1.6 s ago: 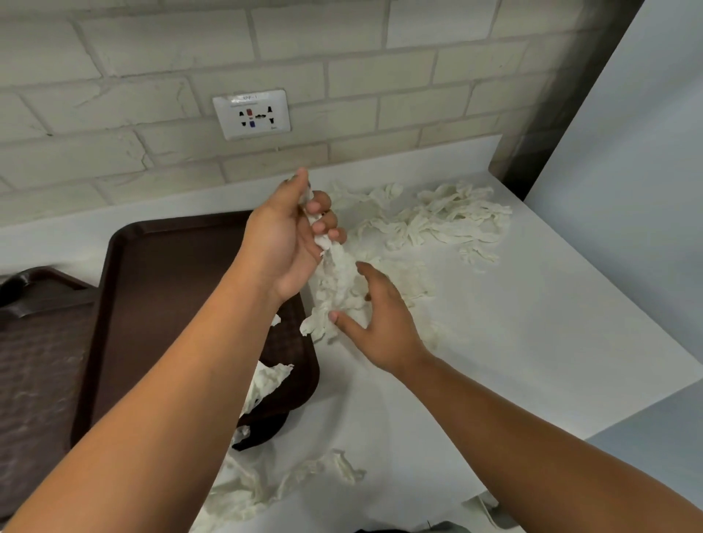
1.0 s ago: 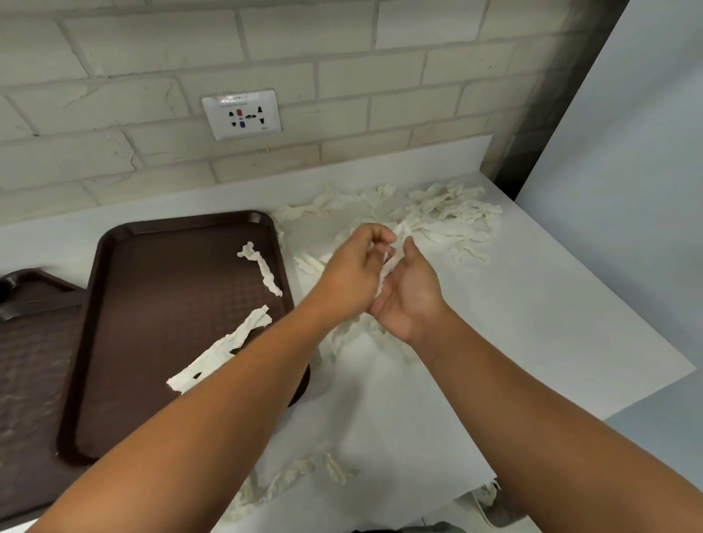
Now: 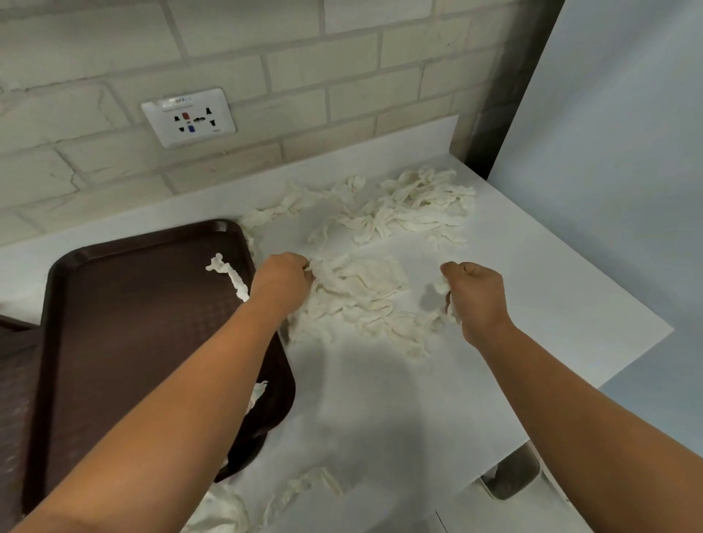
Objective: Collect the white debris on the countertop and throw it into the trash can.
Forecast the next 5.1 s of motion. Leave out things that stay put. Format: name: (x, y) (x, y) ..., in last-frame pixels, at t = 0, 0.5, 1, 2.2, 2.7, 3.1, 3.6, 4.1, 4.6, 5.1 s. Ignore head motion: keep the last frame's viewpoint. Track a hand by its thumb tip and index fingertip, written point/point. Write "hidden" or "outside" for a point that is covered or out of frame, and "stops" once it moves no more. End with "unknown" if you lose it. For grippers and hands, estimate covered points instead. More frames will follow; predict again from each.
long white tissue strip: (444, 297) (469, 284) outside (596, 485) (569, 480) (534, 444) (501, 457) hidden hidden hidden
white tissue strip: (313, 273) (329, 210) (562, 360) (538, 464) (510, 456) hidden hidden hidden hidden hidden
left hand: (308, 269)/(301, 281) (325, 199)/(342, 211) (591, 241)/(579, 285) (531, 455)/(529, 455) (512, 462)/(508, 445) (495, 453)/(499, 445) (488, 463)/(489, 452) (565, 465)/(563, 452) outside (588, 406)/(577, 365)
right hand: (445, 271)/(452, 290) (472, 226)/(490, 254) outside (601, 484)/(608, 483) (573, 484)/(577, 481) (536, 447)/(542, 441) (508, 462)/(511, 450) (586, 487)/(586, 468) outside (626, 422)/(619, 378)

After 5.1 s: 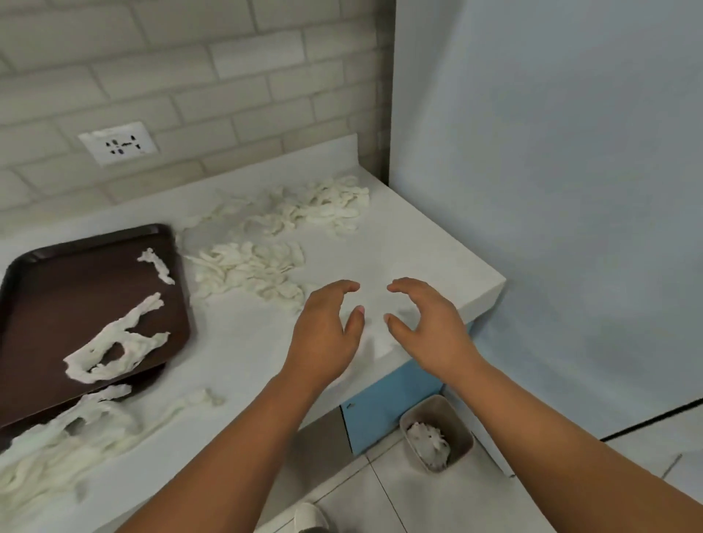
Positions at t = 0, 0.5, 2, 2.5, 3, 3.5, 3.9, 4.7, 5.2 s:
small white tissue scrap: (286, 295) (293, 298) hidden hidden hidden (503, 437) (478, 454) (461, 446) (433, 433)
crumpled white tissue scrap: hidden (259, 280) (297, 285) (318, 229) (466, 328) (460, 414) (430, 433) hidden hidden
left hand: (360, 306)/(358, 281) (251, 308)/(252, 296) (294, 281)/(300, 274) (313, 214)/(317, 232) (468, 310)/(472, 324) (457, 402)/(457, 414) (428, 439)/(426, 430) (429, 443)/(428, 430) (415, 439)/(418, 430)
right hand: (387, 315)/(387, 288) (285, 303)/(289, 285) (329, 275)/(346, 301) (389, 273)/(396, 304) (522, 324)/(537, 352) (515, 442)/(496, 428) (481, 455)/(475, 448) (462, 446)/(458, 442) (432, 436)/(437, 425)

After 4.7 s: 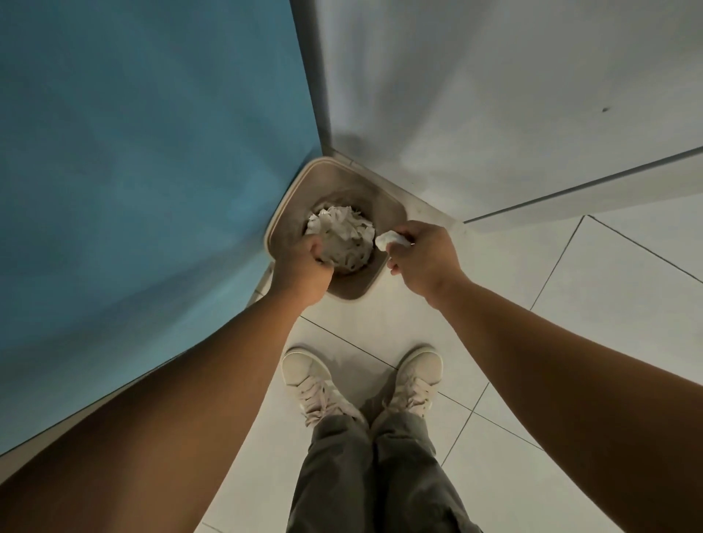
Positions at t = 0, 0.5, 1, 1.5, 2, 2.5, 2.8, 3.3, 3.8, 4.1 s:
small white tissue scrap: (389, 240) (333, 237) hidden hidden hidden hidden hidden hidden hidden hidden
left hand: (330, 264)/(322, 238) (300, 276)/(301, 255) (298, 274)/(302, 229) unknown
right hand: (391, 245)/(381, 240) (333, 248)/(336, 221) (384, 266)/(379, 230) unknown

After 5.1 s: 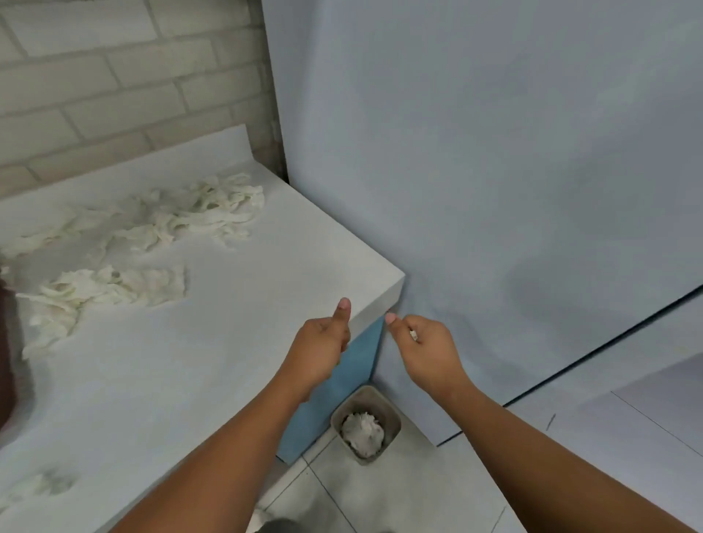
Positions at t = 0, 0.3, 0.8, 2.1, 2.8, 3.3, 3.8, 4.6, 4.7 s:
small white tissue scrap: (414, 334) hidden hidden (394, 436) (382, 422) hidden hidden hidden hidden
left hand: (348, 297)/(333, 343) (407, 339)/(405, 368) (394, 383)/(384, 399) (366, 423)/(365, 410) (362, 416)/(365, 406) (394, 403)/(395, 392) (418, 312)/(409, 292) (157, 284)/(152, 259) (129, 292)/(125, 267)
right hand: (391, 315)/(413, 348) (435, 344)/(457, 377) (425, 382)/(436, 406) (393, 436)/(392, 430) (383, 428)/(384, 414) (414, 417)/(419, 399) (428, 324)/(432, 301) (209, 285)/(208, 260) (186, 290)/(187, 264)

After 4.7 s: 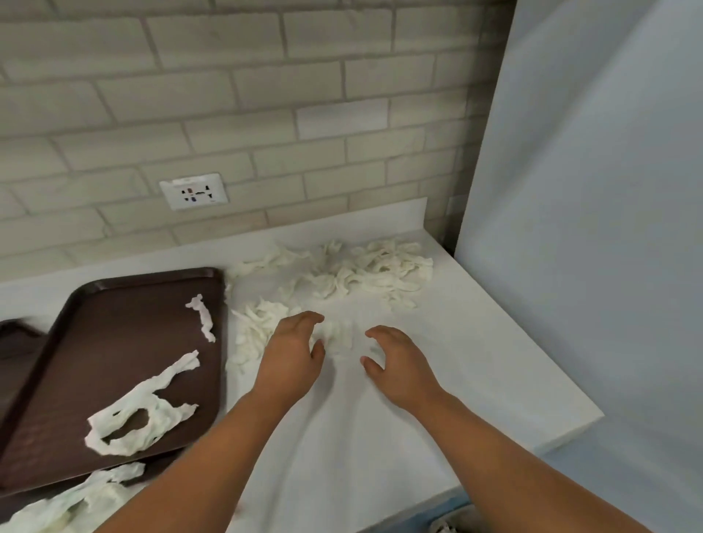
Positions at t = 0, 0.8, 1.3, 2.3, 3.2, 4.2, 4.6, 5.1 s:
wide white tissue piece: (336, 335) (349, 323) (361, 325) (461, 427) outside hidden hidden outside
thin white tissue scrap: hidden (296, 323) (298, 316) (368, 398) (484, 498) outside outside hidden
left hand: (318, 344)/(320, 320) (280, 330)/(283, 312) (295, 312)/(292, 311) (358, 389)/(365, 383) (500, 478)/(480, 514) outside outside outside
right hand: (364, 358)/(367, 330) (366, 314)/(352, 311) (370, 325)/(368, 333) (442, 399)/(459, 431) (596, 505)/outside outside outside outside

